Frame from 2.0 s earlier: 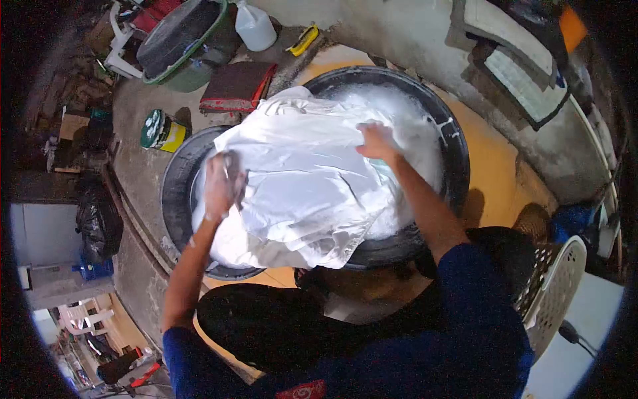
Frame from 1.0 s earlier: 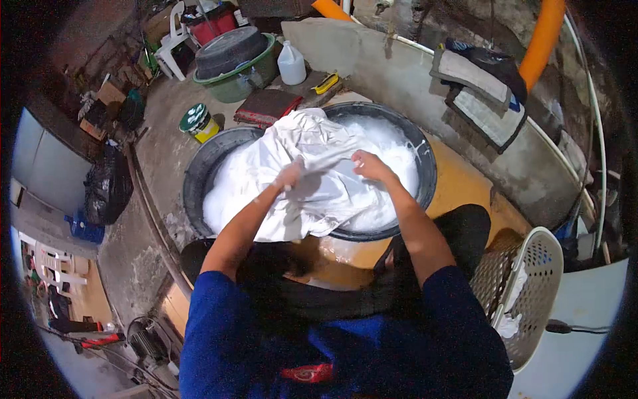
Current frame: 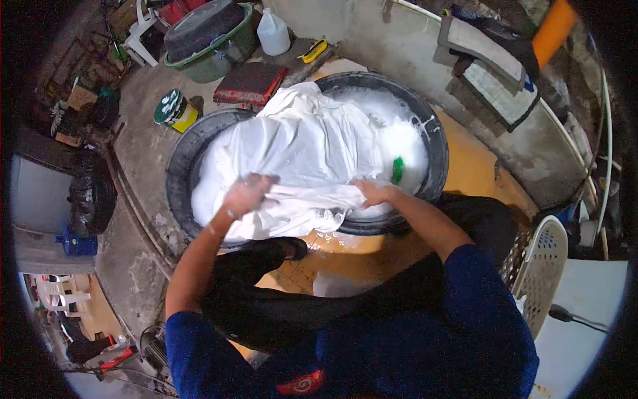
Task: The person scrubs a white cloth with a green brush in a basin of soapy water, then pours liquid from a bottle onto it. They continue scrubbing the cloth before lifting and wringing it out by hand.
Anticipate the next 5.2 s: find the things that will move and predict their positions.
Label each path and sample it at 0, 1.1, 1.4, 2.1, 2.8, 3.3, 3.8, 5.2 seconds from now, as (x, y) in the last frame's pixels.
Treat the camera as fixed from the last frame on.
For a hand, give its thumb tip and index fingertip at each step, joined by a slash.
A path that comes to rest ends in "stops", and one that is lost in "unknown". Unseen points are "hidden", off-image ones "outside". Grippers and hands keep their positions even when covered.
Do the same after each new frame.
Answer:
white cloth: (301, 163) (302, 160) (304, 161) (305, 162) (305, 166) (306, 159) (315, 156) (305, 159)
green scrub brush: (398, 170) (398, 170) (398, 170) (398, 170) (398, 170) (398, 170) (398, 170) (320, 125)
left hand: (275, 198)/(277, 179) (242, 139)/(234, 145) (233, 150)/(236, 156) (270, 205)/(262, 195) (261, 248)/(257, 244) (255, 154)/(240, 140) (258, 148)/(251, 154) (255, 149)/(260, 160)
right hand: (364, 209)/(353, 183) (360, 131)/(364, 124) (379, 139)/(384, 131) (366, 183)/(361, 176) (371, 206)/(363, 201) (336, 134)/(335, 127) (400, 164)/(411, 157) (317, 153)/(318, 142)

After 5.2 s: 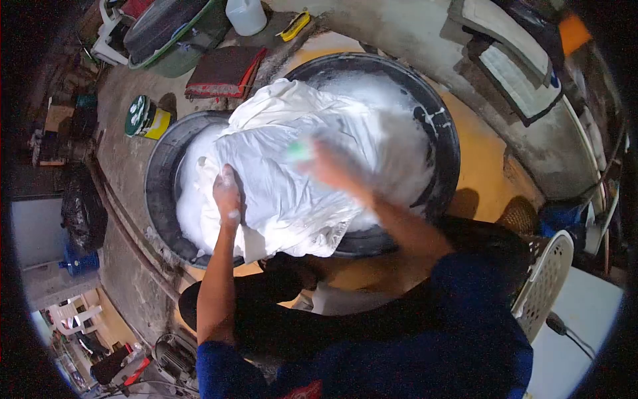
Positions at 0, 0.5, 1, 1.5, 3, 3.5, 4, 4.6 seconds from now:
white cloth: (289, 172) (299, 158) (286, 167) (287, 169) (284, 168) (278, 175) (273, 176) (278, 162)
green scrub brush: (298, 153) (254, 170) (294, 145) (365, 121) (362, 105) (329, 168) (311, 155) (230, 183)
left hand: (228, 168)/(237, 178) (229, 168)/(239, 182) (235, 171)/(239, 187) (244, 184)/(237, 186) (231, 174)/(240, 186) stops
right hand: (301, 170)/(301, 153) (272, 180)/(268, 162) (310, 161)/(305, 142) (360, 127)/(368, 116) (357, 101)/(366, 85) (340, 172)/(333, 149) (330, 146)/(322, 134) (257, 185)/(253, 173)

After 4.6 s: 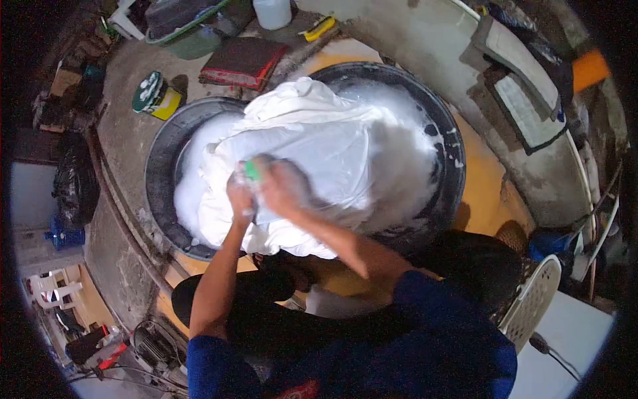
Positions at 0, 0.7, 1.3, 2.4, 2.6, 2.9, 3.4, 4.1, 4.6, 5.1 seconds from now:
white cloth: (294, 160) (300, 166) (315, 159) (311, 159) (306, 164) (304, 162) (301, 165) (298, 166) stops
green scrub brush: (252, 173) (365, 140) (269, 145) (265, 186) (366, 153) (309, 170) (373, 128) (303, 138) (378, 219) (366, 193)
left hand: (245, 168)/(253, 173) (243, 168)/(252, 186) (246, 175)/(254, 182) (243, 169)/(252, 191) stops
right hand: (271, 180)/(268, 166) (346, 149)/(351, 135) (292, 146)/(293, 132) (272, 197)/(265, 176) (353, 162)/(355, 149) (317, 176)/(314, 160) (363, 127)/(370, 116) (310, 147)/(312, 129) (379, 229)/(376, 218) (353, 188)/(352, 183)

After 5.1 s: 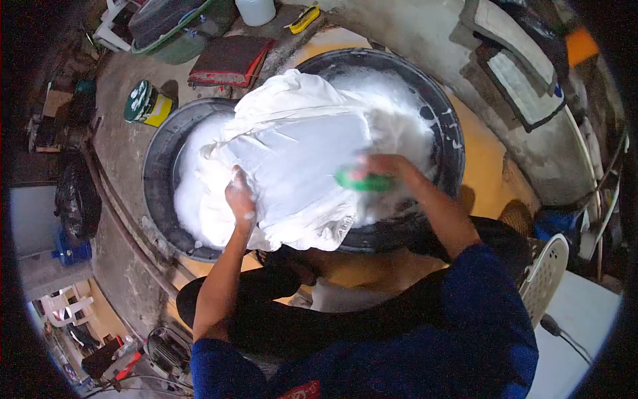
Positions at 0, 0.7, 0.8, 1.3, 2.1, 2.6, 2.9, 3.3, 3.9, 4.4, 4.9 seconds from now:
white cloth: (289, 163) (293, 157) (293, 156) (288, 161) (302, 149) (303, 149) (298, 160) (288, 163) (282, 196) (287, 180) (304, 159)
green scrub brush: (364, 181) (327, 119) (367, 114) (296, 122) (263, 159) (274, 142) (382, 133) (372, 151) (416, 178) (399, 199) (280, 183)
left hand: (238, 171)/(249, 185) (242, 167)/(242, 164) (243, 170)/(243, 163) (241, 189)/(237, 177) (243, 169)/(247, 167) (239, 168)/(239, 163) (233, 171)/(241, 170) (220, 176)/(223, 171) (210, 238)/(204, 226) (216, 245)/(211, 241) (231, 175)/(231, 174)
right hand: (350, 176)/(349, 172) (323, 128)/(331, 113) (345, 123)/(353, 109) (303, 133)/(304, 118) (282, 165)/(284, 145) (286, 154)/(283, 136) (373, 125)/(384, 124) (362, 141)/(366, 145) (405, 182)/(412, 169) (396, 205)/(396, 191) (270, 175)/(276, 148)

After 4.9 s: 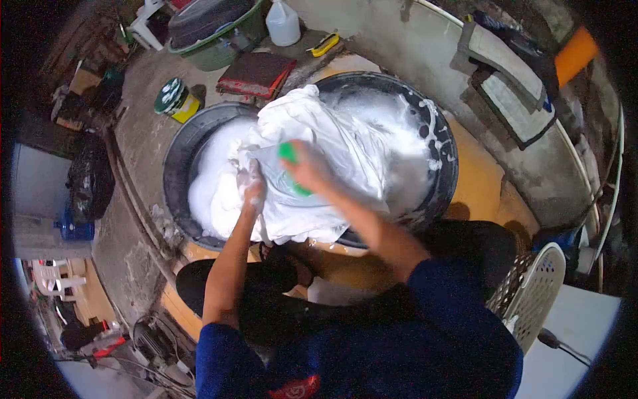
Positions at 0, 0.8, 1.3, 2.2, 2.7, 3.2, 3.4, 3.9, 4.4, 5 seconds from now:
white cloth: (314, 162) (308, 158) (313, 167) (298, 168) (277, 175) (271, 176) (261, 181) (256, 161) (232, 183) (138, 157)
green scrub brush: (293, 167) (316, 150) (411, 169) stops
blue washboard: hidden hidden hidden hidden hidden hidden (326, 221) (326, 221) (326, 221) (278, 177)
left hand: (249, 167)/(248, 168) (257, 151)/(262, 158) (260, 159)/(260, 158) (231, 140)/(228, 152) (195, 141)/(200, 152) (173, 147)/(176, 146) (186, 146)/(188, 144) (191, 155)/(192, 152) (196, 155)/(195, 136) (34, 141)/(37, 132)
right hand: (284, 164)/(292, 143) (312, 164)/(310, 147) (393, 144)/(398, 132) (356, 68)/(359, 73) (368, 171)/(367, 175) (411, 127)/(410, 126) (369, 80)/(372, 73) (155, 159)/(149, 140) (214, 152)/(207, 114) (291, 207)/(289, 164)

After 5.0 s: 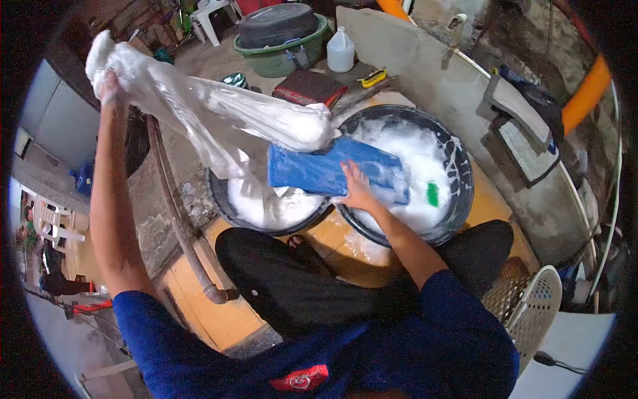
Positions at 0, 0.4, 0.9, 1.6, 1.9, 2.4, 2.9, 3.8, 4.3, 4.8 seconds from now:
white cloth: (214, 120) (205, 135) (223, 151) (263, 114) (257, 105) (310, 106) (274, 148) (248, 126) stops
blue washboard: (337, 170) (342, 167) (371, 212) (363, 219) stops
left hand: (119, 57)/(121, 53) (74, 74)/(76, 66) (208, 62)/(210, 46) (283, 122)/(270, 114) (281, 110)/(271, 106) (267, 114)/(258, 106) (253, 125)/(247, 109) (240, 121)/(231, 111) (263, 126)/(258, 106) (260, 124)/(256, 113)
right hand: (337, 200)/(344, 163) (363, 199)/(365, 176) (393, 204)/(384, 187) (238, 36)/(234, 28) outside (438, 48)/(436, 47) (300, 145)/(303, 126) (279, 98)/(279, 95) (244, 93)/(239, 83) (242, 89)/(236, 85)

